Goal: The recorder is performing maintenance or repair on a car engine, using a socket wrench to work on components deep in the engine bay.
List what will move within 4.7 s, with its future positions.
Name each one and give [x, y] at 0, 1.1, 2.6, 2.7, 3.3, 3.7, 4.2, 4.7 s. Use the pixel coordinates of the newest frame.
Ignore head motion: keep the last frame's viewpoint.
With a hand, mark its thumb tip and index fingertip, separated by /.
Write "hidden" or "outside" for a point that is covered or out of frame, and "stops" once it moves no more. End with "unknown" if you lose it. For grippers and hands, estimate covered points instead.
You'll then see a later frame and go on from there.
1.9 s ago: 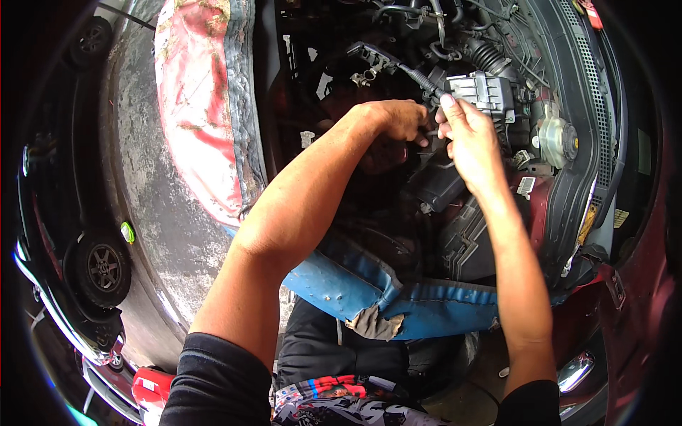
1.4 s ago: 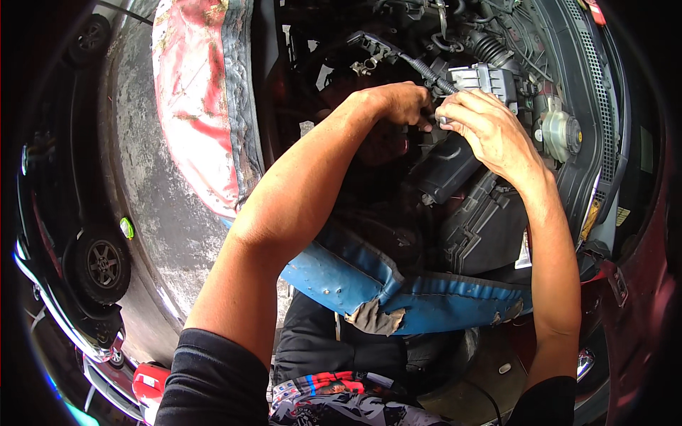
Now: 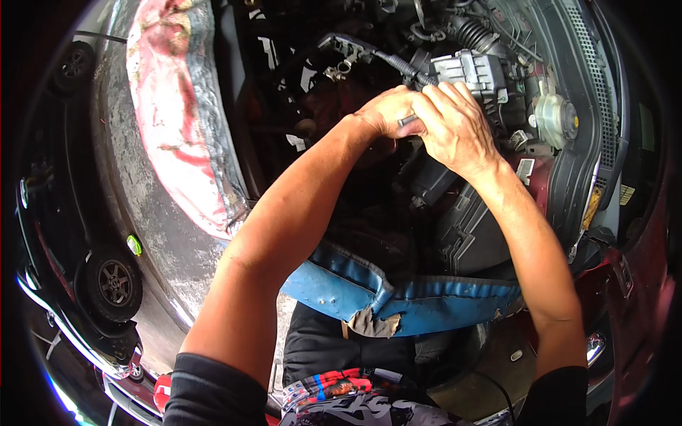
metal T-handle socket wrench: [416, 120] [432, 124] [472, 71] [471, 72] [450, 72] [440, 68] [465, 60] [514, 47]
left hand: [423, 134]/[422, 123] [390, 137]/[393, 134] [384, 126]/[377, 117] [384, 126]/[378, 117] [388, 125]/[383, 114] [387, 126]/[383, 116] [404, 107]/[392, 104] [507, 36]/[506, 27]
right hand: [416, 118]/[423, 105] [455, 140]/[445, 130] [523, 70]/[538, 72] [517, 69]/[533, 70] [490, 73]/[494, 60] [484, 65]/[481, 52] outside/[465, 11] [529, 31]/[476, 21]

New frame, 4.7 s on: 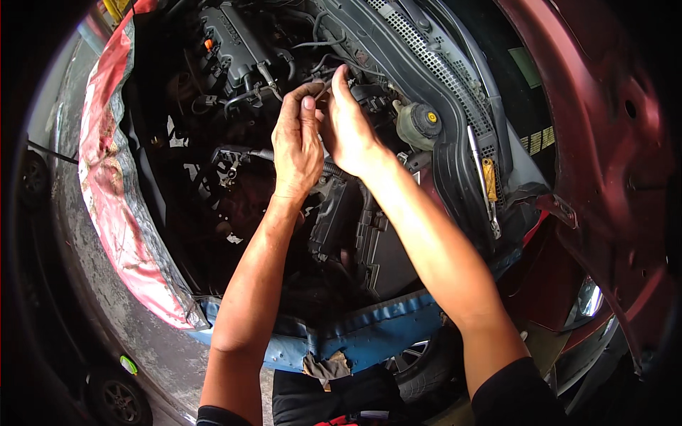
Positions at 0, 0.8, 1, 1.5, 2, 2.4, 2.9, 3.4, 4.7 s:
metal T-handle socket wrench: [323, 98] [312, 118] [321, 113] [287, 121] [290, 113] [293, 107] [305, 106] [308, 108] [309, 127]
left hand: [302, 99]/[307, 88] [318, 120]/[340, 99] [330, 98]/[341, 104] [307, 102]/[324, 91] [308, 104]/[309, 106] [309, 93]/[322, 84] [317, 87]/[320, 92] [332, 109]/[328, 99] [333, 136]/[327, 140]
right hand: [330, 75]/[296, 92] [413, 80]/[434, 51] [415, 80]/[436, 53] [417, 80]/[441, 57] [422, 82]/[446, 60] [414, 80]/[437, 53] [415, 79]/[437, 54] [415, 80]/[436, 54] [305, 138]/[317, 125]

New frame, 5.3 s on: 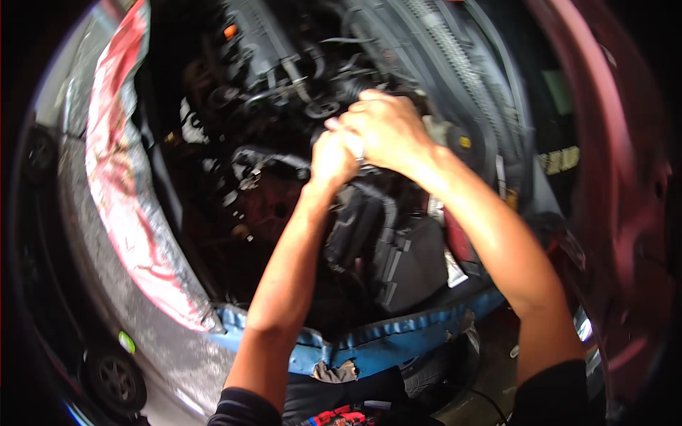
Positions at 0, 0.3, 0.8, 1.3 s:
metal T-handle socket wrench: [357, 144] [441, 159] [536, 196] [533, 183]
left hand: [362, 147]/[360, 141] [364, 176]/[350, 142] [232, 248]/[227, 234] [239, 246]/[234, 236]
right hand: [344, 131]/[363, 132] [482, 152]/[478, 178] [553, 249]/[536, 248] [546, 236]/[535, 238]

